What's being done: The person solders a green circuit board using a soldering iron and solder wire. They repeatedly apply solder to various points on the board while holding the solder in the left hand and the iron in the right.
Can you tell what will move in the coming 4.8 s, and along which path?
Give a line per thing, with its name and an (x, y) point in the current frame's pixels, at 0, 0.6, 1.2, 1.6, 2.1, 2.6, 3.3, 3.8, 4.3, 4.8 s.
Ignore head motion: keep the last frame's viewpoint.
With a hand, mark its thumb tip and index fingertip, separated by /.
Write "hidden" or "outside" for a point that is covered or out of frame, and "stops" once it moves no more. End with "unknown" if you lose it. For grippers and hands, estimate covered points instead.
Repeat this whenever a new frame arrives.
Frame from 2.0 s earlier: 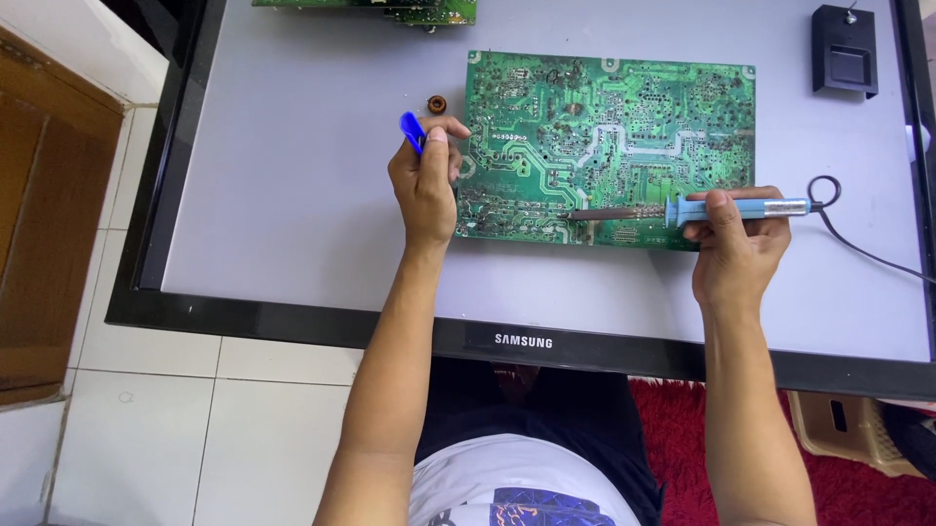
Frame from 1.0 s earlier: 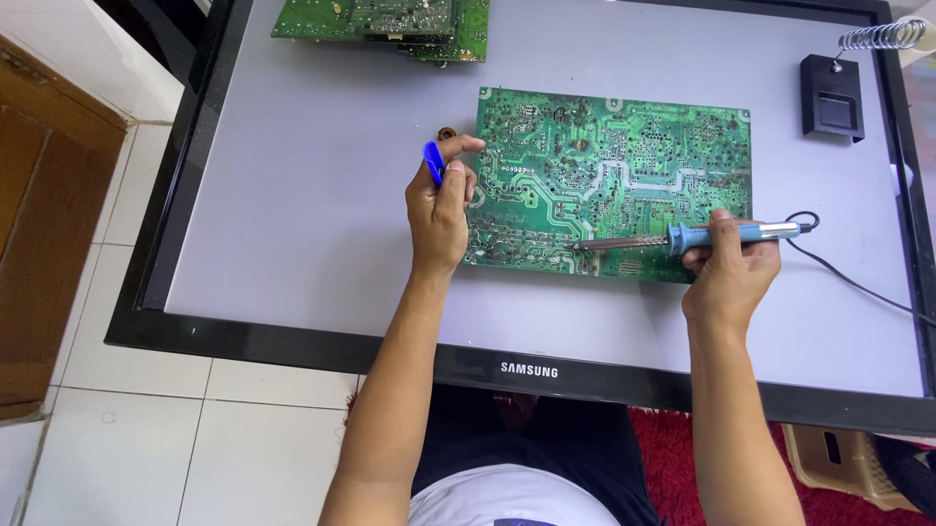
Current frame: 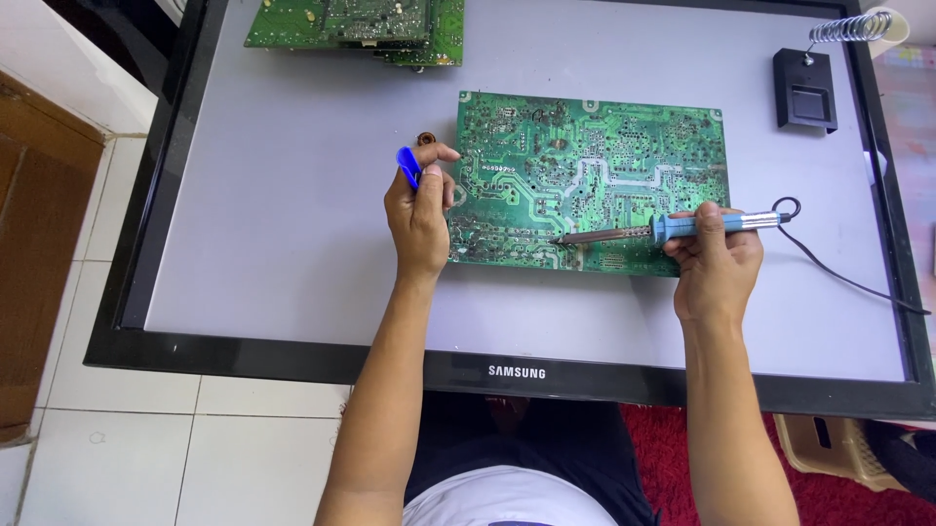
light blue soldering iron: (671, 228) (668, 229) (664, 205) (645, 171) (635, 159) (642, 161) (652, 175) (667, 196) (665, 205) (665, 209)
right hand: (710, 202)/(702, 210) (702, 204)/(699, 214) (696, 175)/(691, 184) (660, 146)/(664, 136) (646, 139)/(650, 114) (667, 151)/(654, 117) (670, 149)/(677, 139) (698, 172)/(704, 179) (682, 191)/(701, 180) (682, 187)/(707, 183)

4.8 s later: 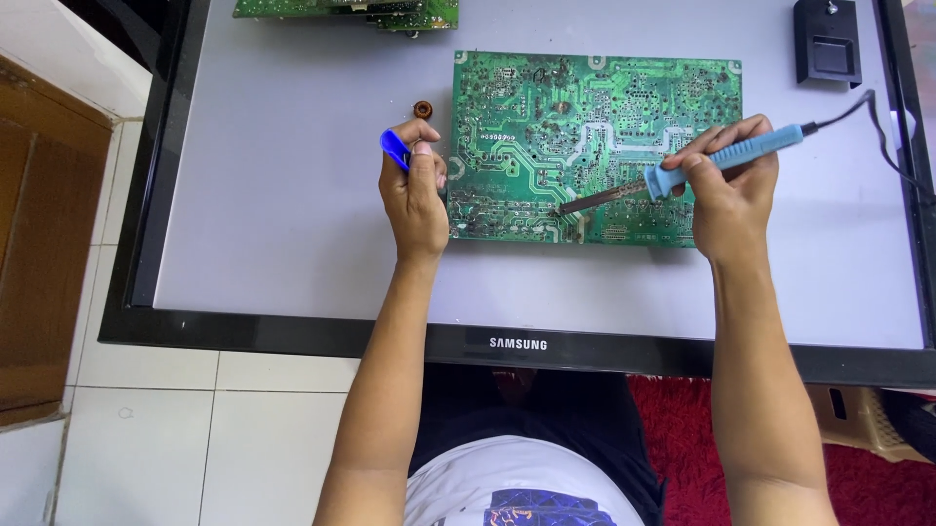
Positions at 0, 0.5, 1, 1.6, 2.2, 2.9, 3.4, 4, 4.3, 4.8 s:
light blue soldering iron: (670, 177) (673, 195) (678, 194) (693, 193) (693, 190) (677, 189) (672, 177) (596, 146) (590, 168) (597, 143)
blue desoldering pump: (408, 161) (371, 161) (513, 155) (533, 161) (439, 155) (413, 165) (412, 155) (406, 155) (413, 160) (395, 173)
left hand: (421, 148)/(436, 145) (376, 138)/(389, 129) (528, 135)/(549, 131) (554, 146)/(569, 148) (464, 127)/(444, 112) (397, 132)/(449, 158) (428, 141)/(452, 141) (424, 141)/(443, 140) (428, 147)/(447, 144) (406, 157)/(427, 160)
right hand: (688, 152)/(716, 147) (689, 185)/(716, 176) (703, 182)/(722, 173) (721, 179)/(739, 174) (720, 178)/(735, 176) (705, 175)/(713, 172) (698, 167)/(716, 156) (580, 153)/(595, 162) (584, 186)/(588, 173) (576, 147)/(603, 145)

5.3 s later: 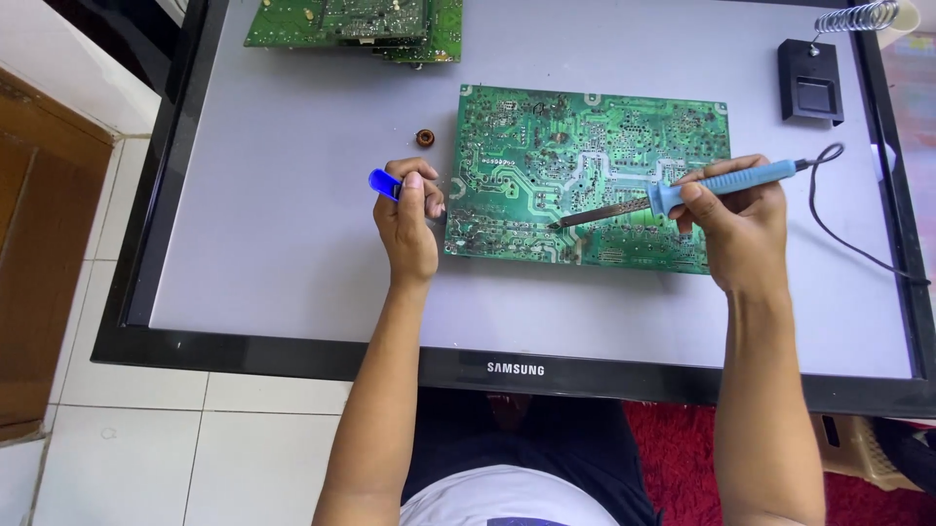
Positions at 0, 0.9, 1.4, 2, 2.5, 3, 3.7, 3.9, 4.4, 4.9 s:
light blue soldering iron: (671, 197) (620, 177) (610, 188) (585, 205) (638, 169) (657, 163) (629, 134) (632, 131) (632, 136) (634, 148)
right hand: (685, 185)/(711, 179) (606, 163)/(658, 162) (593, 164)/(645, 181) (562, 205)/(593, 215) (631, 140)/(677, 137) (660, 132)/(695, 142) (630, 107)/(647, 105) (637, 104)/(648, 106) (639, 119)/(643, 104) (646, 136)/(658, 111)

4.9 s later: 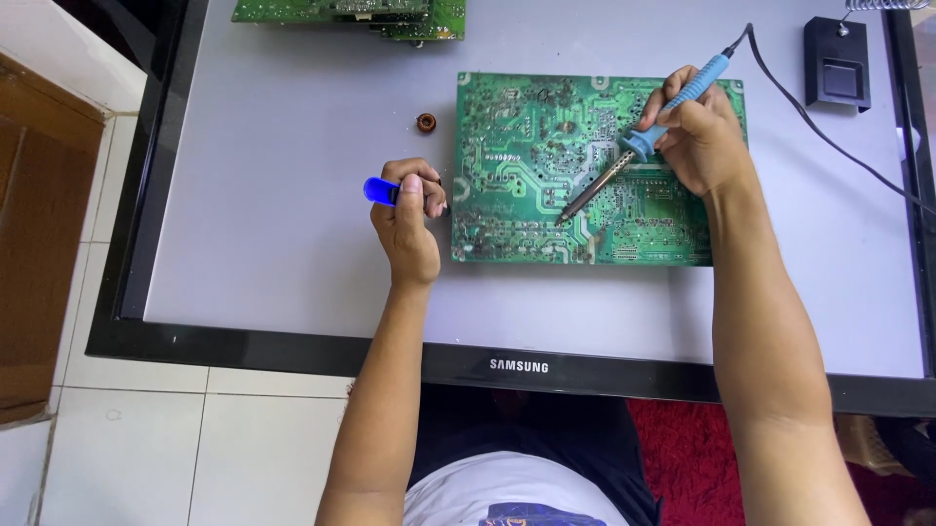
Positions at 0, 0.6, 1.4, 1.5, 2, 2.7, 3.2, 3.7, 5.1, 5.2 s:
light blue soldering iron: (648, 137) (685, 200) (663, 314) (669, 310) (658, 317) (645, 283) (654, 240) (686, 243) (689, 204) (688, 201)
blue desoldering pump: (399, 196) (401, 182) (410, 186) (412, 187) (413, 186) (415, 189) (415, 189) (385, 162) (394, 164) (391, 167)
left hand: (412, 181)/(434, 184) (413, 168)/(435, 172) (423, 174)/(444, 180) (425, 173)/(446, 180) (426, 171)/(447, 178) (428, 175)/(448, 183) (427, 174)/(447, 181) (392, 139)/(416, 143) (411, 147)/(429, 139) (403, 152)/(420, 147)
right hand: (661, 124)/(675, 96) (716, 194)/(721, 196) (677, 327)/(680, 317) (680, 322)/(687, 316) (667, 328)/(673, 328) (662, 277)/(681, 301) (672, 224)/(685, 244) (707, 224)/(729, 244) (720, 181)/(754, 188) (719, 180)/(749, 183)

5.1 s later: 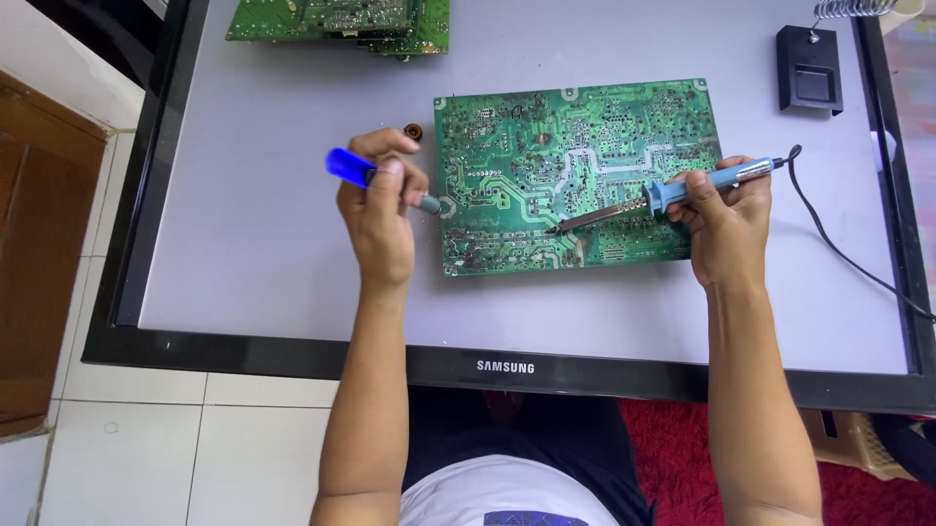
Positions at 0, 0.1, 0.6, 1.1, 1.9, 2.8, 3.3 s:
light blue soldering iron: (667, 194) (666, 192) (658, 188) (603, 181) (660, 193) (681, 194) (683, 193)
blue desoldering pump: (380, 181) (378, 184) (400, 195) (402, 195) (469, 177) (525, 185) (444, 179)
left hand: (395, 163)/(411, 154) (387, 169)/(403, 163) (411, 181)/(428, 182) (414, 183)/(431, 191) (485, 159)/(501, 174) (545, 173)/(560, 184) (482, 158)/(467, 151)
right hand: (694, 170)/(726, 173) (692, 169)/(721, 169) (684, 179)/(713, 145) (608, 179)/(596, 176) (680, 184)/(704, 166) (709, 176)/(716, 168) (712, 175)/(719, 170)

